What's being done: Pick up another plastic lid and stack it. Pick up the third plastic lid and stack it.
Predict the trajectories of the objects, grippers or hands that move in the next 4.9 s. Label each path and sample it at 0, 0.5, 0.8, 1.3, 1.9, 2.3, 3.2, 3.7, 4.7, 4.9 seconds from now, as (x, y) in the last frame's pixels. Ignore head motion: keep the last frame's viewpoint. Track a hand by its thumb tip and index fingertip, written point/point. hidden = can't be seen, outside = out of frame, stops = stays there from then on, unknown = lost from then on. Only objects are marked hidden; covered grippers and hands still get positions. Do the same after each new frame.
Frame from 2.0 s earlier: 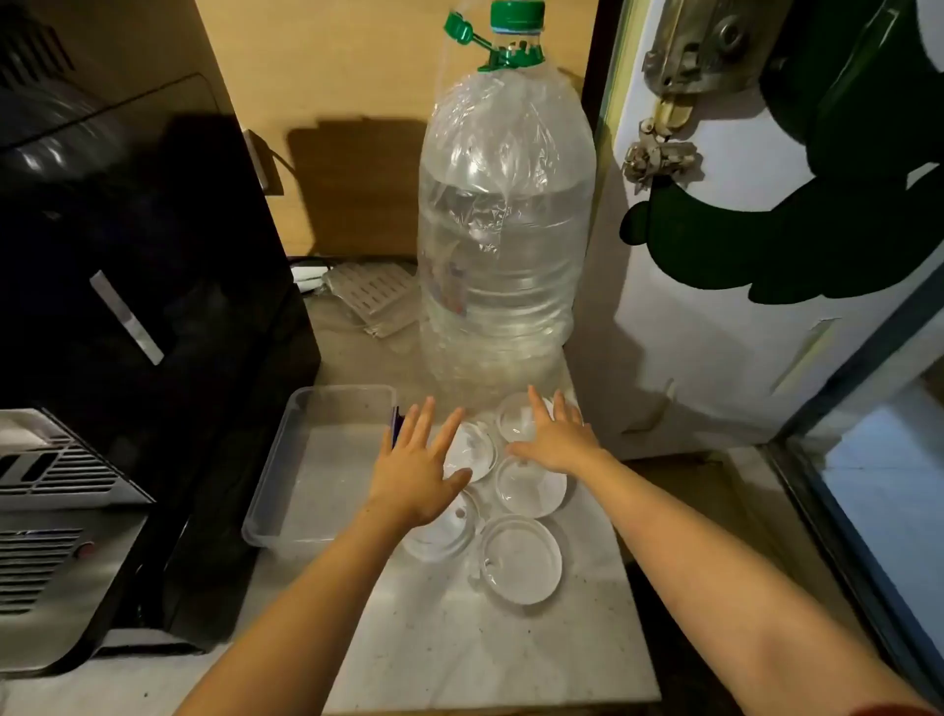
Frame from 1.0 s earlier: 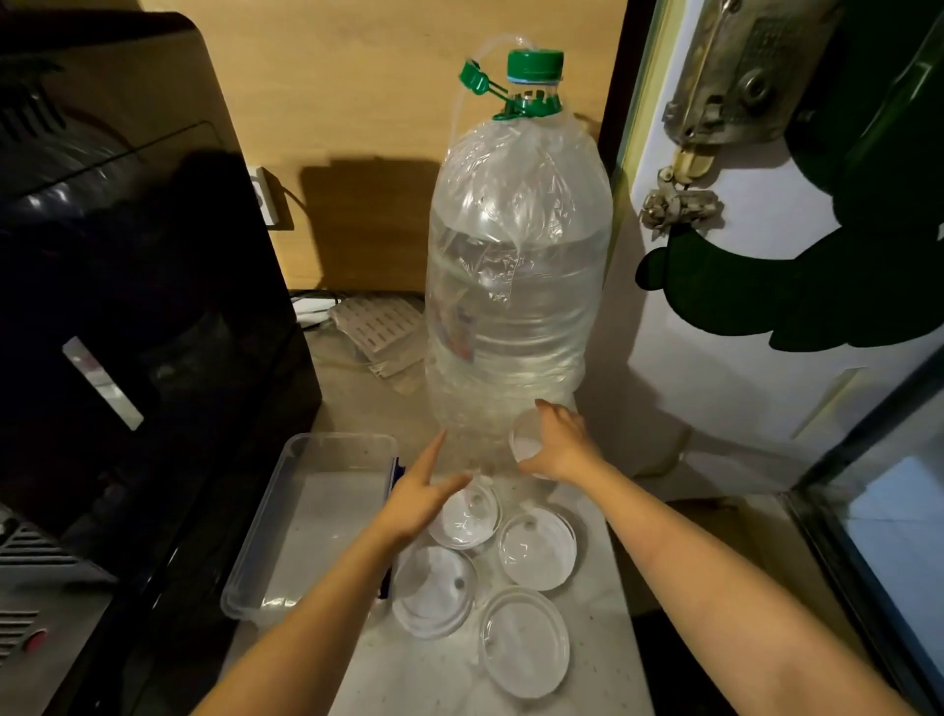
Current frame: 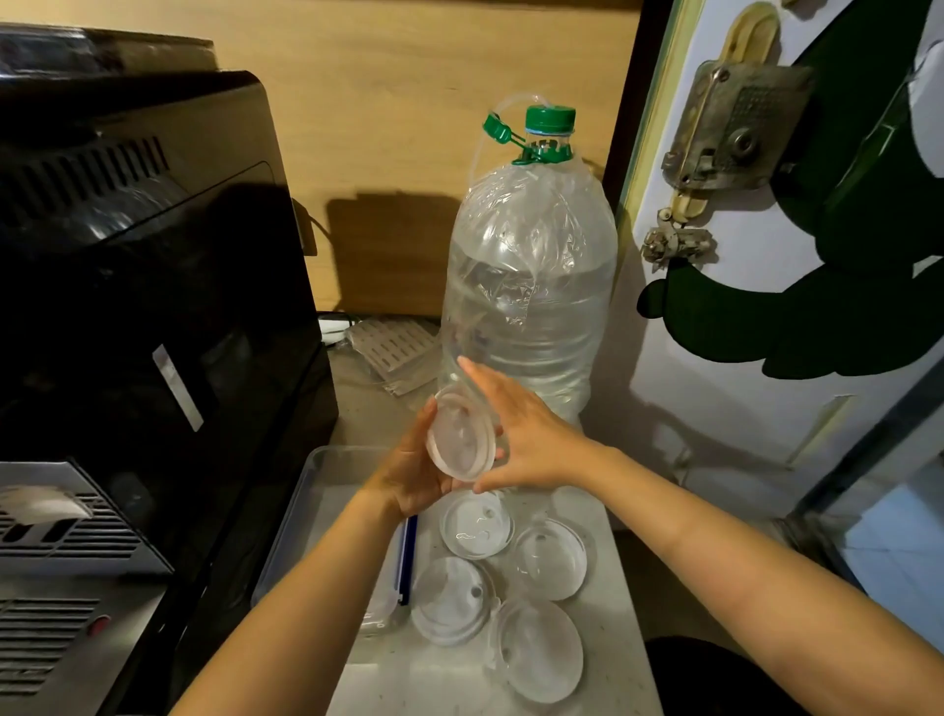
translucent plastic cup lid: (460, 435) (424, 452) (410, 467) (390, 468) (405, 453) (424, 441) (424, 455) (424, 463) (396, 500) (405, 498)
translucent plastic cup lid: (476, 524) (476, 524) (470, 525) (466, 522) (460, 414) (440, 431) (438, 453) (435, 464) (406, 502) (415, 500)
translucent plastic cup lid: (547, 559) (547, 559) (547, 559) (547, 559) (547, 559) (547, 559) (547, 559) (547, 559) (533, 518) (527, 480)
left hand: (445, 411)/(494, 409) (411, 437)/(448, 421) (398, 454)/(436, 437) (380, 454)/(413, 441) (388, 432)/(436, 427) (408, 403)/(468, 409) (433, 433)/(471, 414) (427, 454)/(454, 436) (400, 494)/(427, 465) (405, 491)/(436, 466)
right hand: (463, 483)/(454, 362) (480, 508)/(510, 422) (437, 532)/(491, 470) (432, 540)/(482, 476) (429, 442)/(466, 363) (429, 483)/(419, 368) (431, 511)/(409, 392) (479, 487)/(502, 394) (502, 540)/(548, 485) (493, 503)/(536, 443)

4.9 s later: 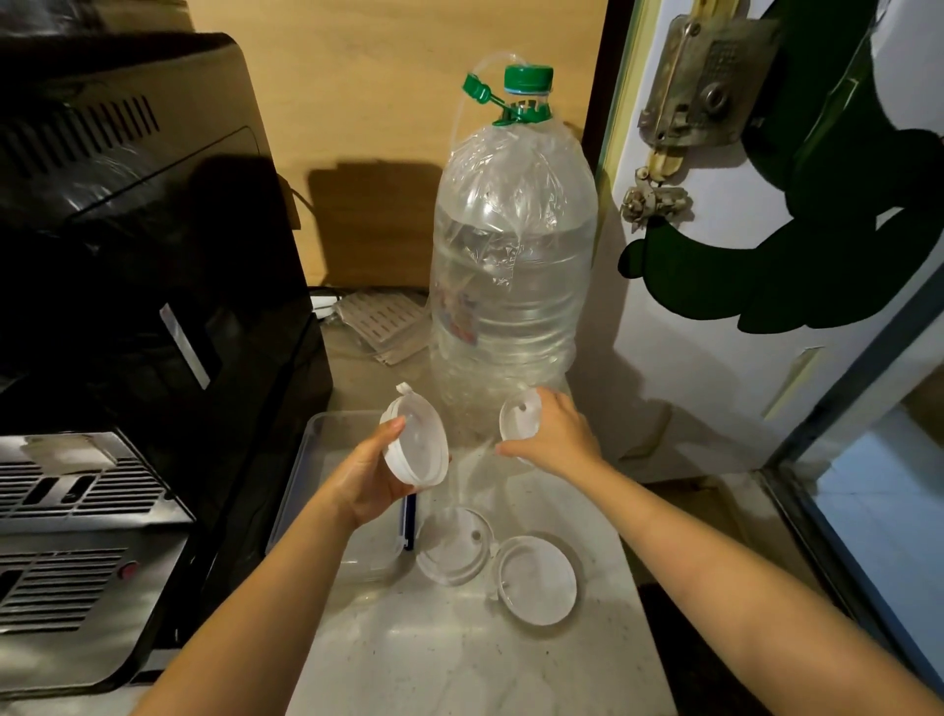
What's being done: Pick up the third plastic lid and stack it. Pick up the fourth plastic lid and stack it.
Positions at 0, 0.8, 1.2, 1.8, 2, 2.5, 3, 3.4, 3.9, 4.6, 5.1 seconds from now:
translucent plastic cup lid: (522, 421) (452, 400) (453, 407) (451, 451) (456, 473) (472, 513) (462, 510) (462, 490) hidden hidden hidden
translucent plastic cup lid: (535, 580) (535, 580) (535, 580) (535, 580) (535, 580) (526, 583) (533, 524) (509, 465) (470, 458) (435, 459) (393, 461)
left hand: (411, 429)/(436, 416) (433, 400)/(467, 388) (444, 409)/(474, 392) (442, 446)/(464, 427) (447, 469)/(466, 448) (472, 504)/(474, 485) (460, 504)/(468, 483) (469, 482)/(483, 454) (485, 466)/(499, 435) (447, 451)/(456, 427) (390, 455)/(405, 431)
right hand: (492, 448)/(529, 393) (420, 445)/(441, 352) (418, 461)/(438, 354) (462, 499)/(474, 388) (501, 559)/(500, 444) (529, 635)/(503, 527) (521, 571)/(520, 470) (486, 491)/(496, 411) (447, 467)/(467, 402) (434, 463)/(453, 404) (448, 583)/(419, 494)

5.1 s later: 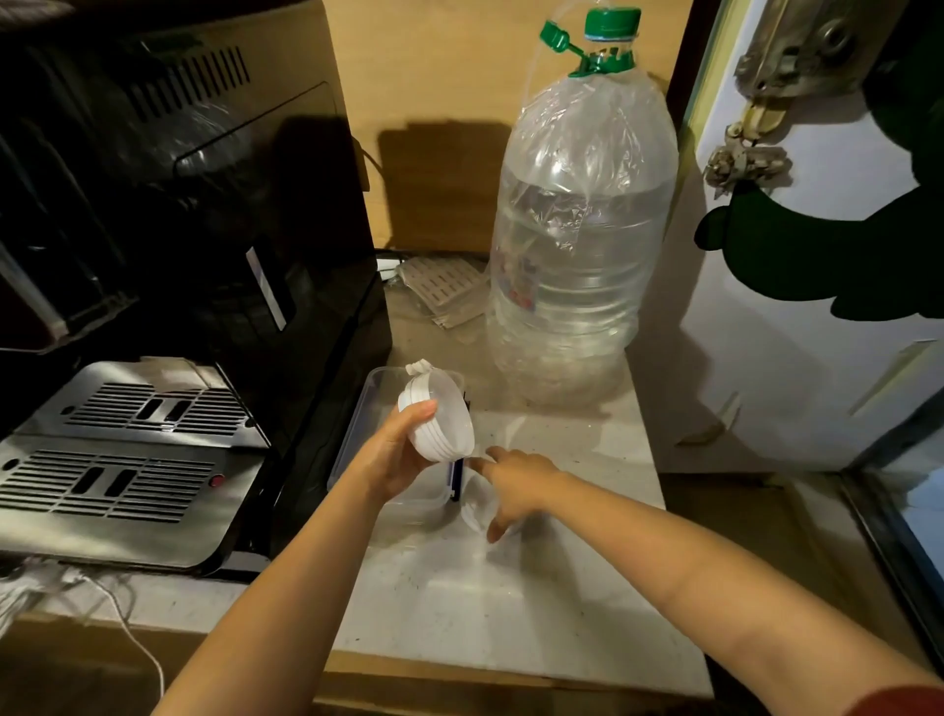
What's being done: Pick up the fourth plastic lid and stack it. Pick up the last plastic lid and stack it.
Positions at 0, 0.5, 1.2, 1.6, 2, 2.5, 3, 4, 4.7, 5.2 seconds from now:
translucent plastic cup lid: (443, 413) (424, 425) (428, 421) (459, 409) hidden hidden hidden hidden hidden hidden
translucent plastic cup lid: (488, 503) (489, 503) (502, 417) (511, 342) (480, 373) (459, 387) (457, 404) (411, 387) (408, 431) (413, 438)
left hand: (440, 408)/(455, 389) (431, 423)/(436, 396) (432, 421)/(438, 395) (459, 401)/(470, 386) (453, 384)/(479, 370) (449, 392)/(477, 372) (459, 409)/(474, 380) (437, 408)/(400, 349) (429, 451)/(391, 390) (436, 464)/(397, 408)
right hand: (487, 539)/(465, 453) (485, 542)/(469, 465) (498, 448)/(483, 380) (487, 356)/(536, 307) (472, 394)/(512, 367) (449, 421)/(475, 357) (447, 430)/(457, 370) (415, 431)/(410, 361) (408, 450)/(410, 412) (418, 448)/(426, 429)

